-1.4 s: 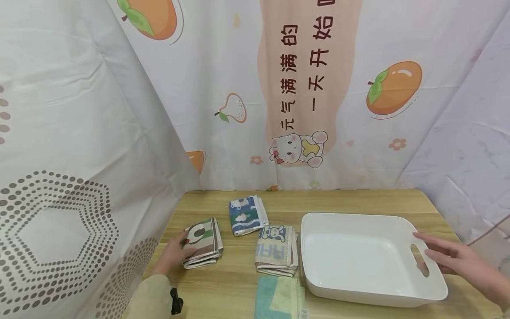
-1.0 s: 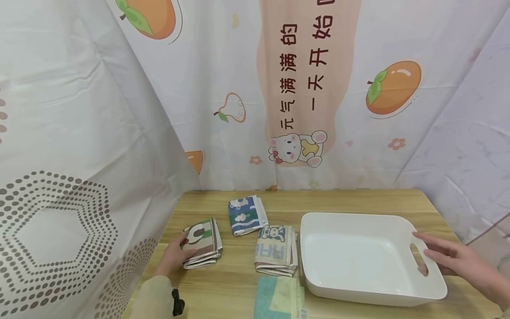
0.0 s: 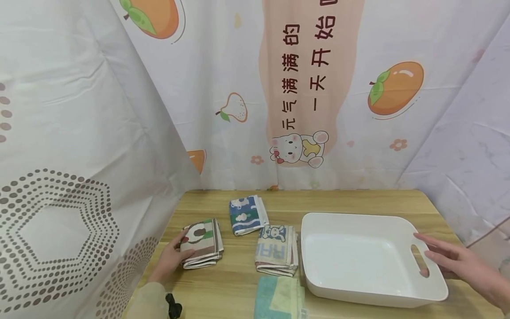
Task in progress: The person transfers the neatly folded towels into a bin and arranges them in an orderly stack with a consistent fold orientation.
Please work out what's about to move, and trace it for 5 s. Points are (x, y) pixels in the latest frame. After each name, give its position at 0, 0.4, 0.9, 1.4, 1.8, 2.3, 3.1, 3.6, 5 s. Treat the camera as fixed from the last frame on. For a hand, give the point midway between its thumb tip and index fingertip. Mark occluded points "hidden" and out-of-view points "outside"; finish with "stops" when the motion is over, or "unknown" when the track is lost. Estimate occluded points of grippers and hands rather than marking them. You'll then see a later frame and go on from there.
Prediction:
brown, green and white folded towel: (202, 242) (203, 242) (208, 240) (211, 238) (212, 237) (216, 231) (229, 222) (238, 217) (266, 212)
left hand: (186, 242) (188, 242) (190, 236) (190, 232) (193, 235) (198, 227) (214, 219) (224, 215) (249, 209)
right hand: (424, 245) (425, 245) (425, 245) (424, 245) (424, 245) (425, 245) (423, 244) (422, 244) (419, 231)

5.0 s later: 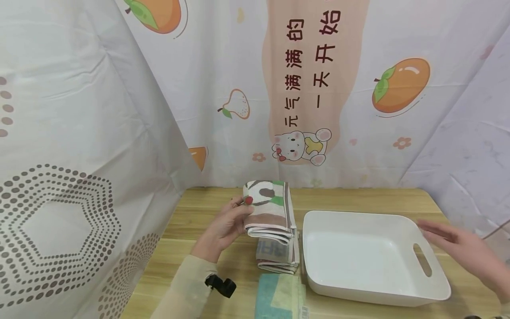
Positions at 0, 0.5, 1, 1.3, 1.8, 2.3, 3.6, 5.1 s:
brown, green and white folded towel: (268, 210) (281, 211) (295, 211) (304, 214) (314, 218) (318, 220) (321, 222) (333, 231)
left hand: (251, 207) (265, 203) (280, 203) (288, 205) (298, 207) (302, 210) (300, 207) (314, 219)
right hand: (423, 230) (397, 214) (371, 207) (359, 207) (347, 205) (344, 205) (344, 209) (347, 219)

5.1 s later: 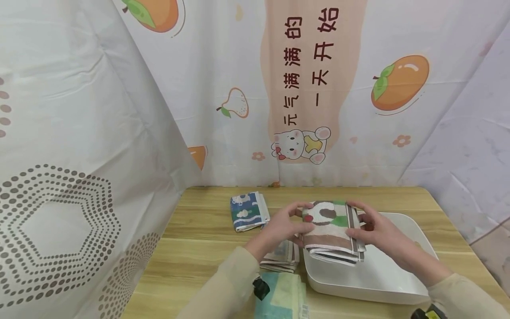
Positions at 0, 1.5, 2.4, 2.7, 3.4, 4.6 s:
brown, green and white folded towel: (332, 229) (349, 236) (356, 245) (358, 249) (360, 256) (356, 258)
left hand: (314, 217) (332, 225) (338, 230) (338, 231) (340, 239) (340, 240)
right hand: (346, 217) (362, 224) (365, 231) (366, 234) (372, 243) (372, 247)

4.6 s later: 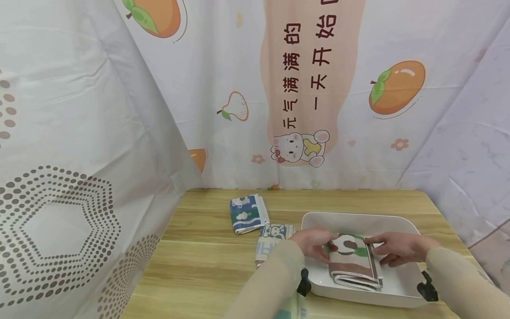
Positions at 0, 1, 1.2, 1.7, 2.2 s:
left hand: (339, 242) (338, 231) (337, 231) (310, 226) (284, 227)
right hand: (371, 249) (372, 246) (374, 243) (389, 232) (409, 221)

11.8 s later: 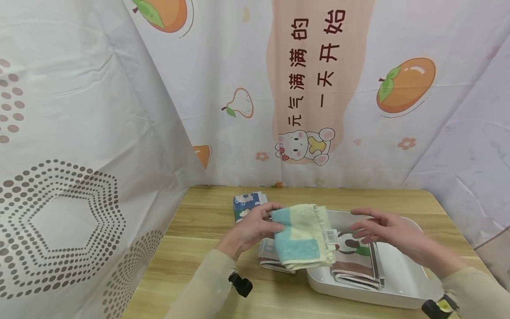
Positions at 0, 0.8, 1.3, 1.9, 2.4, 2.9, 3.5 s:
teal and yellow folded towel: (302, 236) (313, 233) (319, 230) (323, 227) (326, 226) (330, 227) (337, 228)
left hand: (286, 220) (298, 218) (298, 210) (305, 210) (312, 221) (319, 223) (328, 225)
right hand: (358, 219) (342, 213) (342, 212) (344, 211) (346, 216) (349, 215) (352, 218)

